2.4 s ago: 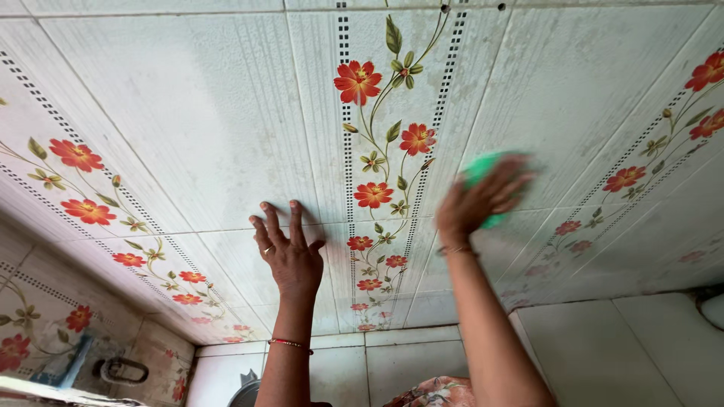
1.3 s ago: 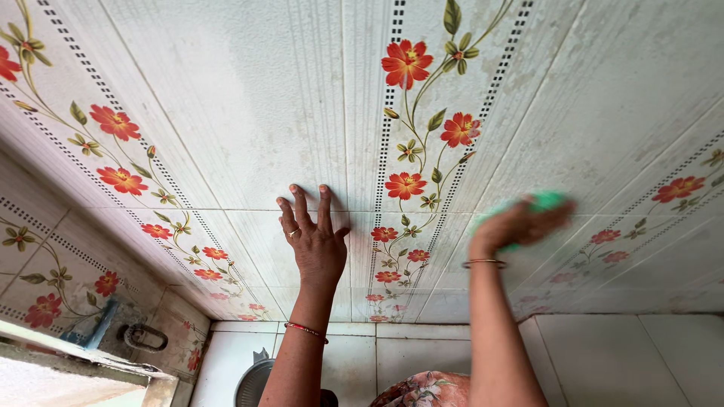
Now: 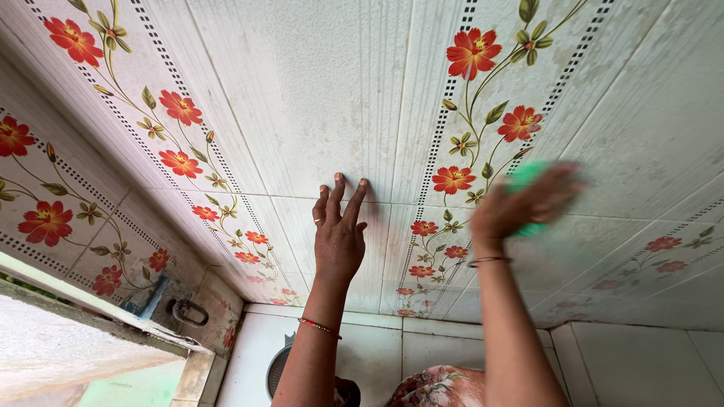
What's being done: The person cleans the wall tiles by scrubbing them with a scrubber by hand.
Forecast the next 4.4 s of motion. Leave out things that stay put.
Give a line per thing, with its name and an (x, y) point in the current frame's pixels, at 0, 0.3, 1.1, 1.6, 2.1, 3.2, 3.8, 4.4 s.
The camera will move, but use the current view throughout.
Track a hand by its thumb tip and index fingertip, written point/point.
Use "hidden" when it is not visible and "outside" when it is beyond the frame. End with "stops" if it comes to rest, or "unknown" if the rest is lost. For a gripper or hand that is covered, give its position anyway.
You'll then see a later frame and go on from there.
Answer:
green mesh scrubber: (532, 194) (395, 257) (476, 197) (402, 280) (536, 193) (449, 188) (425, 182) (360, 154)
left hand: (358, 225)/(365, 184) (338, 228)/(364, 184) (332, 225)/(348, 178) (332, 232)/(351, 181) (331, 228)/(351, 180) (396, 227)/(410, 199) (453, 218)/(458, 188) (402, 192)/(385, 162)
right hand: (508, 179)/(560, 171) (374, 265)/(358, 253) (440, 194)/(470, 169) (393, 305)/(384, 290) (503, 187)/(540, 165) (436, 203)/(459, 171) (467, 216)/(485, 191) (425, 222)/(450, 188)

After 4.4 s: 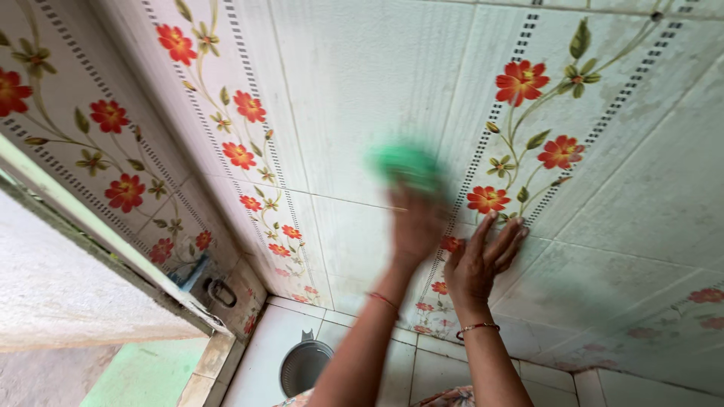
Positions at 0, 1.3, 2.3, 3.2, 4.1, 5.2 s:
green mesh scrubber: (406, 167) (288, 199) (429, 195) (443, 203) (330, 181) (364, 175)
left hand: (441, 209)/(429, 179) (332, 192)/(301, 182) (447, 231)/(442, 200) (450, 239)/(451, 213) (374, 203)/(339, 183) (402, 204)/(383, 179)
right hand: (460, 242)/(490, 212) (430, 260)/(477, 234) (433, 254)/(476, 235) (430, 255)/(470, 235) stops

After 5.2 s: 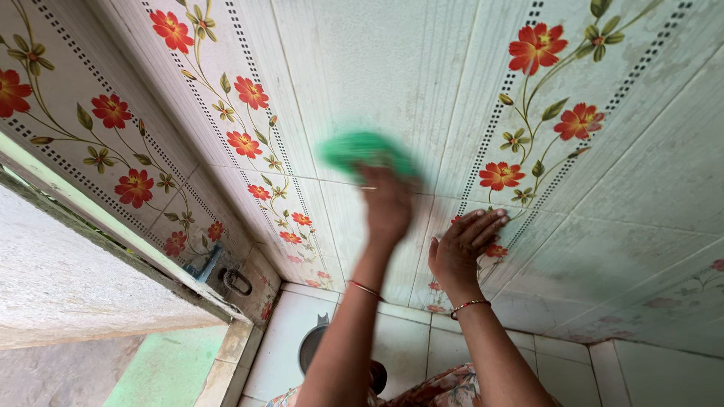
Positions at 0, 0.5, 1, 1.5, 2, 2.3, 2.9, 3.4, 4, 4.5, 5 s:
green mesh scrubber: (365, 157) (300, 188) (438, 188) (345, 227) (313, 220) (371, 214) (391, 208) (388, 230) (400, 230) (353, 227) (367, 236)
left hand: (406, 185)/(384, 160) (347, 183)/(310, 183) (454, 218)/(446, 185) (343, 202)/(329, 220) (299, 204)/(317, 206) (338, 196)/(363, 199) (362, 189)/(387, 187) (361, 206)/(384, 210) (368, 207)/(391, 210) (341, 204)/(362, 206) (349, 208)/(369, 204)

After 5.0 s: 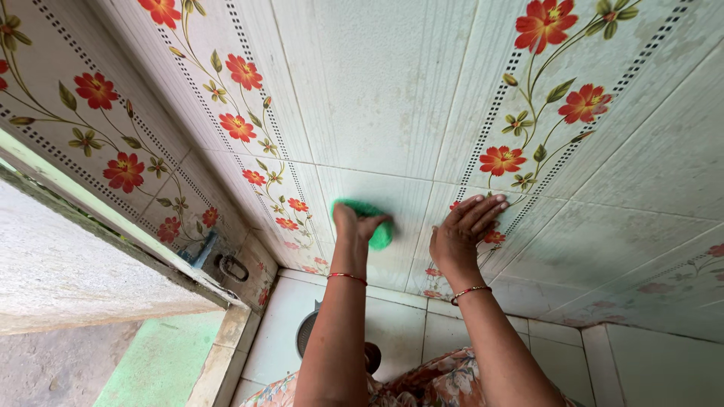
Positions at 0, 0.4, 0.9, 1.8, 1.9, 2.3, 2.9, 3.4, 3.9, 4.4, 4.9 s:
green mesh scrubber: (364, 222) (387, 189) (347, 174) (330, 218) (332, 194) (312, 209) (313, 214) (298, 215) (336, 197) (436, 186) (444, 188)
left hand: (346, 194)/(365, 189) (365, 168)/(391, 169) (349, 158)/(342, 168) (314, 190)/(336, 186) (323, 179)/(339, 182) (302, 188)/(318, 191) (302, 190)/(317, 192) (295, 191)/(297, 201) (336, 176)/(347, 184) (420, 161)/(447, 172) (446, 173)/(440, 204)
right hand: (435, 221)/(481, 196) (436, 221)/(482, 195) (436, 220)/(482, 196) (437, 220)/(486, 197) (438, 220)/(486, 197) (436, 220)/(485, 196) (438, 219)/(486, 196) (438, 219)/(488, 197) (439, 223)/(485, 197) (471, 227)/(496, 184) (462, 216)/(485, 179)

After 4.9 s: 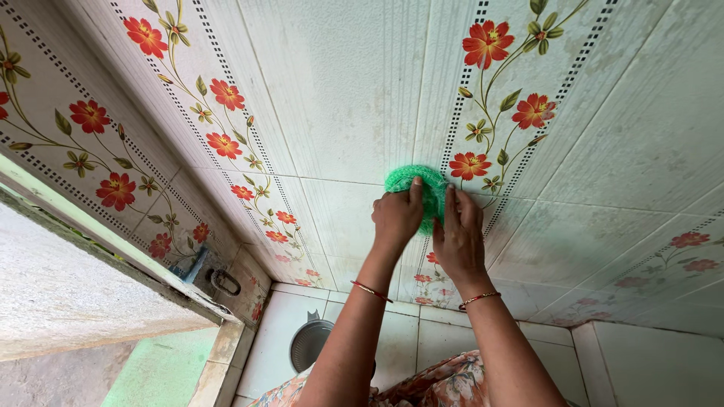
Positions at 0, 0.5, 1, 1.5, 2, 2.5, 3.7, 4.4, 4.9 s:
green mesh scrubber: (416, 196) (438, 182) (431, 185) (570, 206) (601, 207) (480, 200) (522, 192) (476, 196) (416, 213)
left hand: (418, 182)/(415, 212) (436, 201)/(433, 205) (404, 199)/(400, 188) (378, 199)/(362, 156) (377, 196)/(363, 151) (375, 199)/(363, 153) (373, 203)/(361, 156) (367, 204)/(360, 159) (364, 204)/(359, 161)
right hand: (434, 221)/(451, 186) (427, 211)/(445, 180) (438, 204)/(446, 177) (545, 222)/(577, 204) (568, 220)/(603, 199) (497, 227)/(487, 204) (517, 220)/(521, 193) (478, 217)/(474, 193) (428, 230)/(409, 212)

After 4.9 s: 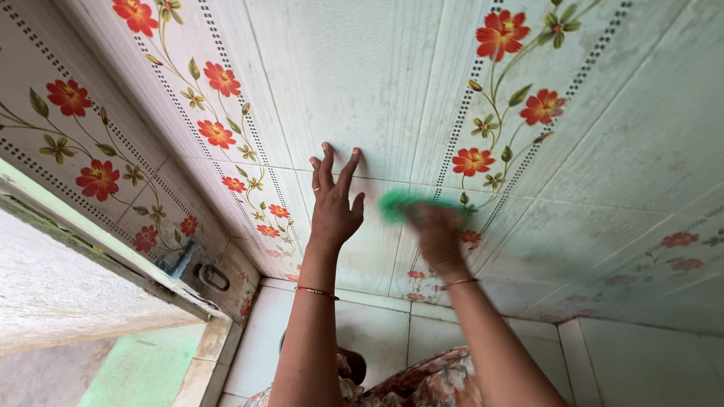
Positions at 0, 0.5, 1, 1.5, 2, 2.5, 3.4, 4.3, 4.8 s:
green mesh scrubber: (413, 208) (406, 256) (455, 203) (438, 227) (423, 238) (401, 250) (401, 208) (485, 176) (413, 195)
right hand: (424, 225)/(405, 207) (398, 267)/(387, 259) (464, 221)/(447, 203) (441, 240)/(426, 229) (427, 249)/(410, 240) (405, 259)/(394, 250) (412, 222)/(398, 200) (482, 207)/(485, 174) (427, 213)/(399, 193)

